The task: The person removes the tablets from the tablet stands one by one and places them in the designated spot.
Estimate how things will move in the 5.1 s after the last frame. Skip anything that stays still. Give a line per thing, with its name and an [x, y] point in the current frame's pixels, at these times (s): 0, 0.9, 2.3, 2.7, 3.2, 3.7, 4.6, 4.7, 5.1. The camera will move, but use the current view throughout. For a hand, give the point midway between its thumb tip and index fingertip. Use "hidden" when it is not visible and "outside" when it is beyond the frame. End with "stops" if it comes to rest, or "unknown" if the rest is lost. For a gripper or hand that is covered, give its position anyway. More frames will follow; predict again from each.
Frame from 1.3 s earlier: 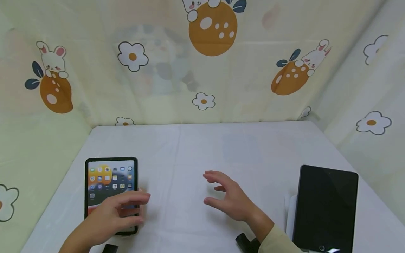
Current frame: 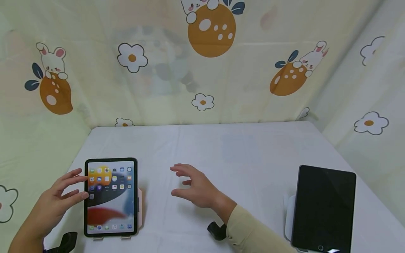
small tablet with colorful screen: [111, 197] [111, 197] [112, 196] [113, 193] [124, 188] [145, 177] [176, 167] [177, 167] [181, 164]
left hand: [99, 181] [105, 178] [111, 177] [111, 174] [121, 168] [143, 157] [174, 148] [175, 148] [180, 147]
right hand: [180, 178] [151, 184] [142, 181] [144, 176] [156, 167] [176, 158] [204, 148] [205, 148] [209, 147]

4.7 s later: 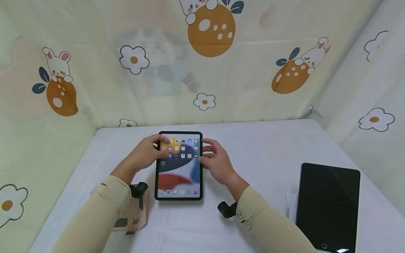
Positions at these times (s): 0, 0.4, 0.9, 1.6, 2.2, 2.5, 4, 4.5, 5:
small tablet with colorful screen: [179, 166] [183, 163] [190, 164] [190, 165] [189, 166] [189, 167] [187, 168] [185, 168] [184, 169]
left hand: [177, 148] [182, 146] [188, 147] stops
right hand: [207, 147] [210, 146] [215, 147] [214, 149] [212, 150] [212, 150] [208, 153] [208, 155] [208, 157]

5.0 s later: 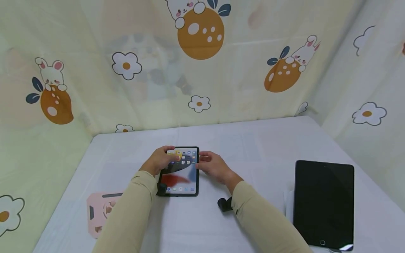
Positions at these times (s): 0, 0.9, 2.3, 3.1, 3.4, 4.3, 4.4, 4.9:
small tablet with colorful screen: [180, 171] [181, 172] [165, 168] stops
left hand: [185, 151] [185, 151] [245, 149] [294, 169] [302, 173] [309, 179] [309, 179] [304, 170]
right hand: [204, 158] [203, 160] [309, 156] [359, 168] [351, 172] [349, 175] [351, 175] [353, 171]

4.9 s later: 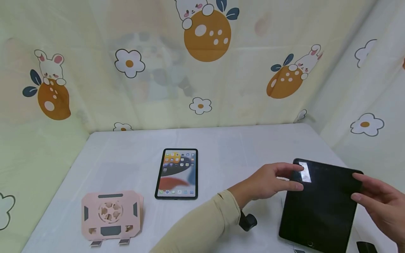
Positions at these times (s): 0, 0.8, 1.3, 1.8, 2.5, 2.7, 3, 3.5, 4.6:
large black tablet: [321, 207] [280, 181] [259, 173] [245, 168] [231, 169] [228, 168] [224, 168] [221, 169] [219, 169]
left hand: [305, 177] [268, 153] [250, 145] [235, 142] [223, 145] [220, 145] [217, 145] [213, 147] [211, 147]
right hand: [353, 180] [310, 154] [287, 145] [271, 142] [255, 144] [251, 144] [247, 144] [243, 146] [241, 143]

